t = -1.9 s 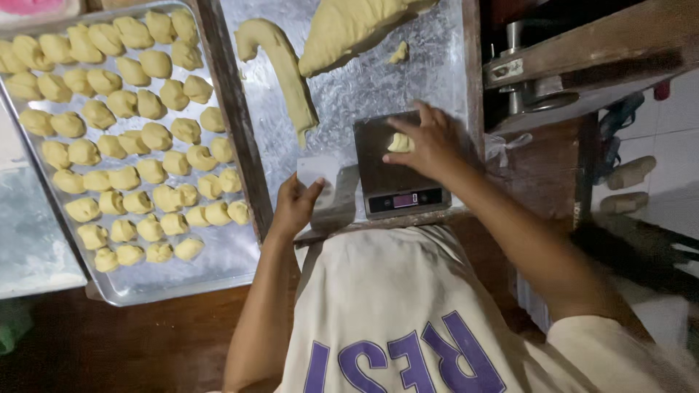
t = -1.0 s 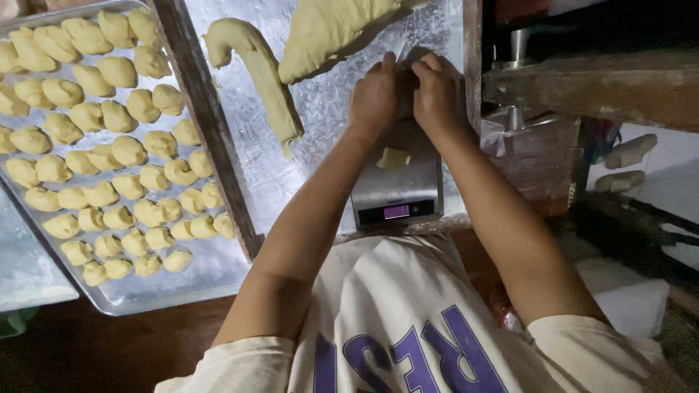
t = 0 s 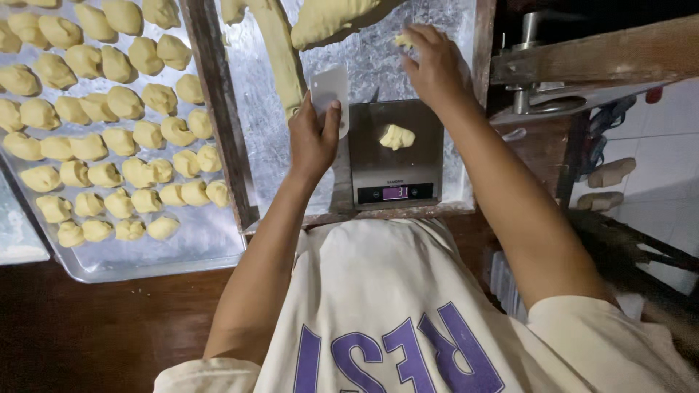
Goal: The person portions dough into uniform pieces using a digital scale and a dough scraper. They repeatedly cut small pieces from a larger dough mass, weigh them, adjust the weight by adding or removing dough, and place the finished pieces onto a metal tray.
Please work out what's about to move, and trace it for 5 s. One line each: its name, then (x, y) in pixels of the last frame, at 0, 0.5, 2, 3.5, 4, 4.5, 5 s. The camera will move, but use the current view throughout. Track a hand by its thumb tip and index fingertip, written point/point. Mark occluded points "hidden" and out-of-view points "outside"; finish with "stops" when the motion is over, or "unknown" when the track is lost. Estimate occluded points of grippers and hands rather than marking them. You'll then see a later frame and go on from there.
white plastic dough scraper: (330, 96) (324, 93) (287, 120) (287, 149) (273, 154) (211, 205) (157, 248)
yellow dough portion: (396, 138) (396, 138) hidden (381, 142) (378, 141) (372, 139) (200, 236)
left hand: (333, 102)/(333, 100) (328, 96)/(327, 94) (292, 127)/(289, 127) (292, 160)/(289, 161) (277, 162)/(273, 161) (215, 212)/(217, 200) (158, 257)/(152, 245)
right hand: (404, 55)/(404, 30) (405, 53)/(399, 52) (338, 110)/(334, 94) (399, 152)/(380, 146) (372, 132)/(370, 129) (374, 121)/(364, 130) (201, 248)/(189, 212)

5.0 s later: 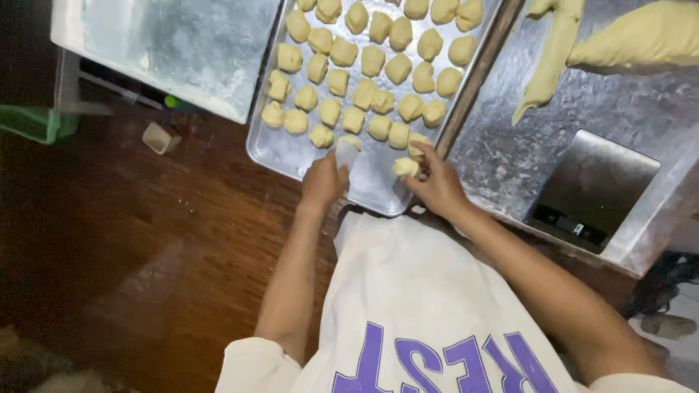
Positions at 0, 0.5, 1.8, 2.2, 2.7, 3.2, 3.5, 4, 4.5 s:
white plastic dough scraper: (346, 159) (337, 157) (545, 108) (525, 158) (526, 146) (546, 114) (579, 73) (531, 148) (521, 158)
yellow dough portion: (405, 167) (367, 153) hidden (366, 155) stops
yellow dough portion: hidden hidden hidden (619, 174) (659, 179) (649, 174) (643, 171) (635, 167) (625, 177)
left hand: (347, 167)/(339, 156) (338, 160)/(333, 149) (544, 113)/(537, 105) (532, 164)/(523, 159) (528, 152)/(517, 140) (547, 122)/(541, 118) (568, 90)/(569, 79) (525, 159)/(521, 152) (517, 170)/(510, 159)
right hand: (404, 177)/(412, 141) (355, 164)/(382, 142) (543, 111)/(538, 116) (605, 181)/(618, 172) outside (598, 112)/(599, 99) (564, 95)/(567, 94) (627, 168)/(633, 165) (615, 189)/(616, 181)

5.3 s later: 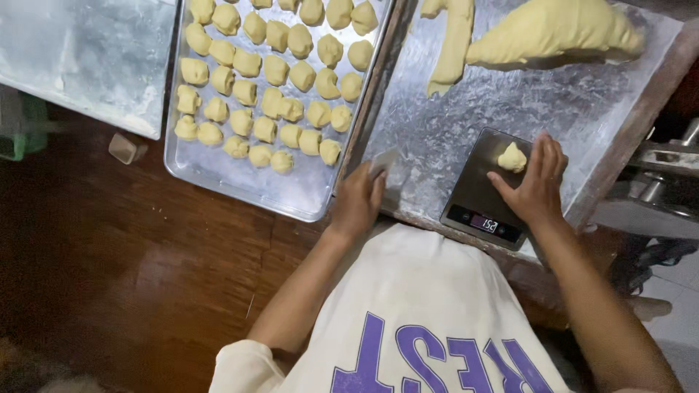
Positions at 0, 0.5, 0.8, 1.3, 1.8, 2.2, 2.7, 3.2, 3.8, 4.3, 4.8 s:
white plastic dough scraper: (382, 165) (239, 198) (221, 190) (216, 201) (343, 114) (396, 133) (474, 92) (458, 120) (439, 169) (520, 194) (564, 175)
long curved dough strip: (457, 38) (457, 38) (457, 38) (457, 38) (462, 26) (467, 37) (446, 49) (458, 51) stops
yellow dough portion: (511, 158) (492, 154) (311, 179) stops
yellow dough portion: hidden hidden hidden hidden hidden hidden (435, 122) (454, 136) (529, 189) (519, 188) (518, 181)
left hand: (384, 176)/(383, 171) (238, 202)/(242, 192) (224, 192)/(224, 194) (217, 200)/(218, 203) (345, 124)/(337, 134) (401, 141)/(394, 143) (460, 89)/(464, 90) (450, 125)/(458, 109) (444, 176)/(439, 172) (509, 207)/(512, 194) (542, 191)/(546, 181)
right hand: (493, 171)/(536, 135) (489, 153)/(510, 135) (303, 189)/(301, 166) (311, 179)/(320, 155) (437, 64)/(453, 67) (462, 67)/(459, 75) (427, 130)/(434, 124) (468, 117)/(457, 133) (501, 205)/(547, 163) (517, 215)/(532, 184) (530, 236)/(540, 233)

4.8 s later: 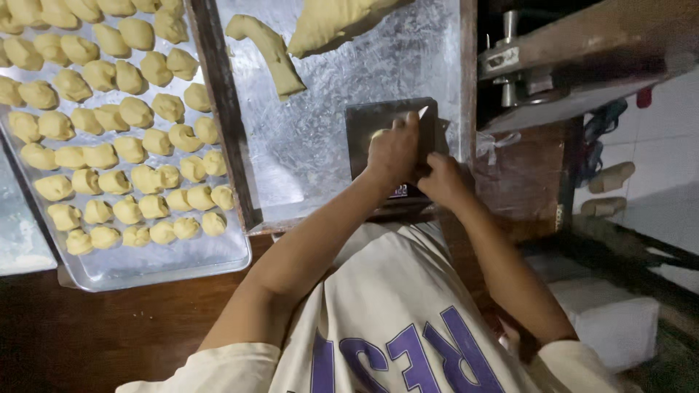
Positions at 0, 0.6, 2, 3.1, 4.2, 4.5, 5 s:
white plastic dough scraper: (421, 114) (310, 146) (342, 161) (339, 147) (370, 132) (367, 154) (198, 244)
yellow dough portion: (379, 135) (379, 135) (379, 135) (379, 135) (385, 135) (383, 150) (247, 229)
small dough scrap: hidden hidden (407, 64) (420, 60) (388, 32) stops
left hand: (411, 137)/(410, 126) (312, 148)/(292, 137) (346, 164)/(334, 153) (344, 149)/(335, 144) (377, 146)/(361, 131) (375, 161)/(357, 139) (202, 248)/(193, 240)
right hand: (422, 181)/(429, 174) (376, 54)/(376, 51) (423, 56)/(442, 26) (427, 82)/(437, 47) (382, 142)/(388, 125) (379, 159)/(391, 133) (244, 242)/(241, 213)

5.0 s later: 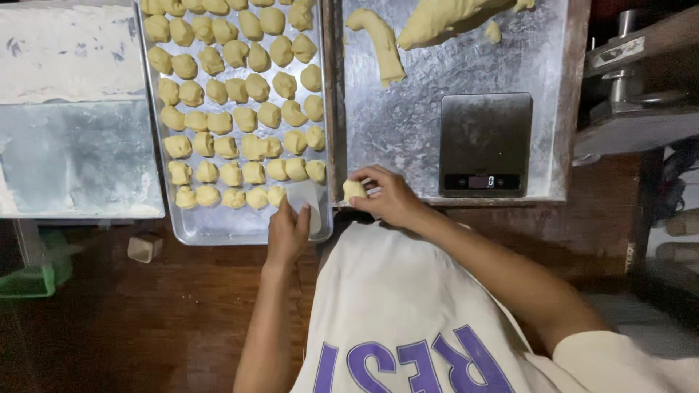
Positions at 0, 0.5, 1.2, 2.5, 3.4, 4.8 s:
white plastic dough scraper: (303, 203) (283, 206) (283, 170) (430, 129) (492, 103) (455, 107)
yellow dough portion: (354, 191) (299, 194) (321, 196) stops
left hand: (306, 207)/(297, 200) (283, 212)/(275, 202) (286, 179)/(286, 175) (438, 129)/(432, 120) (490, 107)/(486, 97) (458, 109)/(454, 111)
right hand: (351, 202)/(351, 176) (312, 192)/(310, 193) (371, 105)/(380, 92) (485, 135)/(493, 120) (540, 131)/(541, 117) (521, 131)/(525, 105)

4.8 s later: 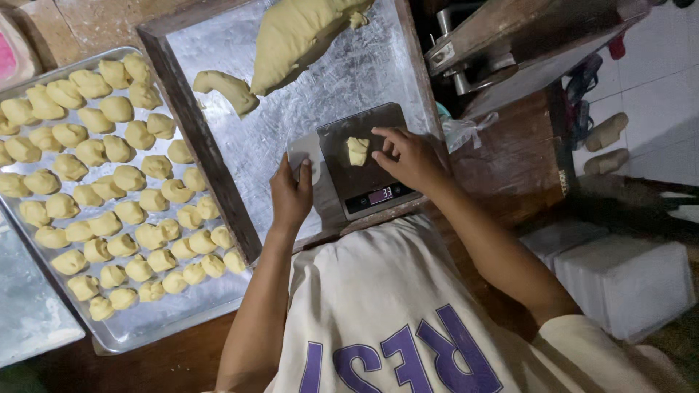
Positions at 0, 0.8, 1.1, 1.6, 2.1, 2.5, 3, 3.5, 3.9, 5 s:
white plastic dough scraper: (305, 159) (334, 167) (335, 160) (352, 35) (355, 17) (276, 140) (286, 173) (274, 184) (280, 218) outside
yellow dough portion: (357, 151) (357, 151) (357, 151) (357, 151) (357, 151) (354, 149) (351, 145) (354, 137) (354, 136) (115, 331)
left hand: (306, 161)/(306, 162) (334, 171)/(331, 171) (336, 166)/(329, 160) (351, 50)/(343, 40) (347, 41)/(346, 21) (277, 143)/(277, 147) (292, 176)/(291, 178) (279, 187)/(277, 188) (280, 220)/(284, 221) outside
right hand: (378, 156)/(373, 131) (386, 167)/(383, 156) (369, 173)/(369, 166) (356, 28)/(365, 23) (368, 77)/(366, 64) (355, 167)/(363, 138) (353, 142)/(344, 132) (358, 142)/(350, 125) (353, 149)/(349, 125) (122, 337)/(108, 329)

